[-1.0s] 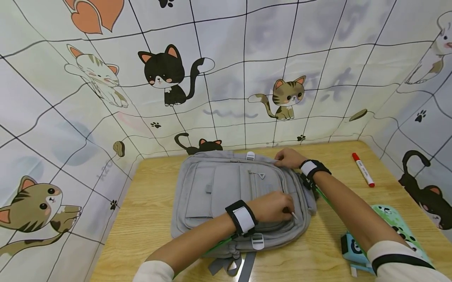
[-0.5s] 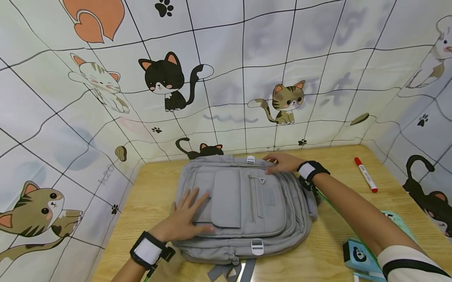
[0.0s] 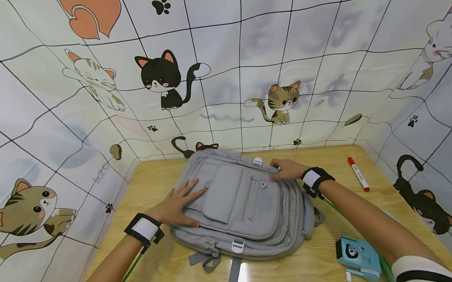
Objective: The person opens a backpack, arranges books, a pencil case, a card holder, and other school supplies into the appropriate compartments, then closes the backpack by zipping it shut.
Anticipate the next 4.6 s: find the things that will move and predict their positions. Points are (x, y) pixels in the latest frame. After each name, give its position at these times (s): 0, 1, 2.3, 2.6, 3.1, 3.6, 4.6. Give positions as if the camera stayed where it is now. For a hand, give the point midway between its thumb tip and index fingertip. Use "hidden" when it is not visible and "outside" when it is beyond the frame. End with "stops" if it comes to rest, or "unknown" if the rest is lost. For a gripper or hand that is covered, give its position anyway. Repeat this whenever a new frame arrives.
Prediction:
left hand: (203, 207) (217, 215) (237, 257) (229, 253) (220, 249) (210, 244) (201, 216)
right hand: (272, 175) (257, 166) unknown

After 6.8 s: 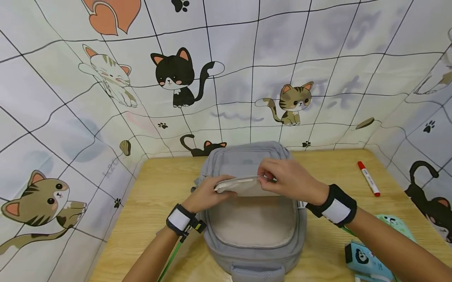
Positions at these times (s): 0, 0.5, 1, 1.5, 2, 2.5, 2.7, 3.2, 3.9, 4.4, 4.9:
red and white marker: (369, 179) (363, 171) (358, 166) (343, 146) (294, 132) (234, 198) (234, 190) (235, 170) hidden hidden hidden
left hand: (240, 191) (237, 161) (237, 158) (238, 157) (239, 153) stops
right hand: (267, 179) (326, 140) (362, 170) (344, 149) (297, 147) (244, 201) (242, 191) (238, 169) (241, 168) (252, 179) (318, 226)

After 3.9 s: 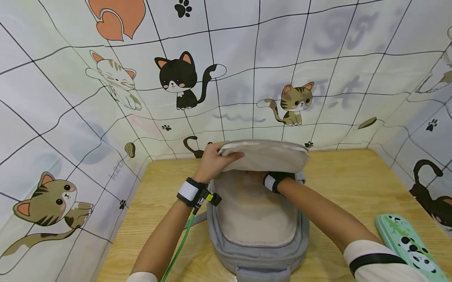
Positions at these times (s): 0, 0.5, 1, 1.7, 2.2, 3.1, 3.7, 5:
gray backpack: (258, 210) (257, 211) (256, 207) (255, 209) (256, 209) (259, 219) (260, 211) (257, 210)
blue panda pencil sharpener: (368, 258) (368, 258) (368, 258) (350, 250) (326, 234) (242, 202) (230, 179) (238, 176)
right hand: (244, 169) (254, 179) (321, 225) (340, 251) (324, 236) (242, 200) (222, 178) (374, 187)

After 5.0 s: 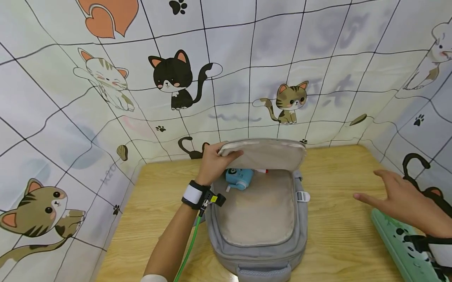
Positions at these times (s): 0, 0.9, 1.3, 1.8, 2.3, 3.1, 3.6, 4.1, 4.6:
gray backpack: (257, 210) (257, 210) (258, 210) (258, 218) (258, 226) (260, 221) (259, 218) (259, 215) (256, 206)
green panda pencil case: (404, 246) (397, 244) (370, 220) (283, 195) (253, 207) (251, 198) (246, 199) (251, 203) hidden
left hand: (244, 150) (244, 151) (244, 150) (244, 145) (246, 146) (246, 147) (244, 151) (243, 183) (244, 217)
right hand: (369, 182) (392, 227) (353, 194) (271, 190) (249, 206) (248, 202) (245, 195) (266, 153) (267, 163)

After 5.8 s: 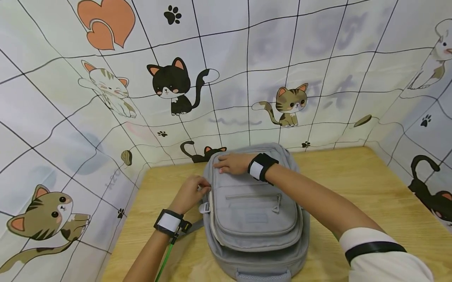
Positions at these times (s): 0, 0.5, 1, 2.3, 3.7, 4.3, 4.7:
left hand: (213, 189) (212, 195) (216, 203) (226, 245) (281, 269) (226, 161) (223, 162)

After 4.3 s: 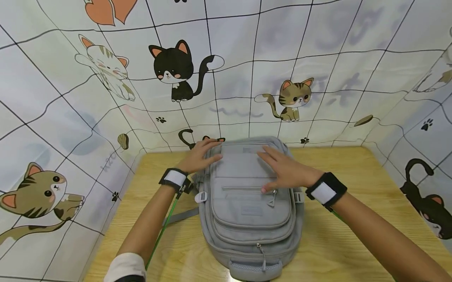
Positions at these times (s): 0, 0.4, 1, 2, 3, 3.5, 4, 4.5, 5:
gray backpack: (250, 202) (250, 201) (251, 205) (248, 204) (245, 201) (249, 203) (245, 209) stops
left hand: (225, 153) (222, 153) (208, 174) (226, 158) (207, 174) (282, 162) (305, 195) (301, 189) (293, 176)
right hand: (261, 171) (274, 182) (266, 178) (279, 198) (276, 173) (299, 195) (308, 192) (304, 207) (301, 209)

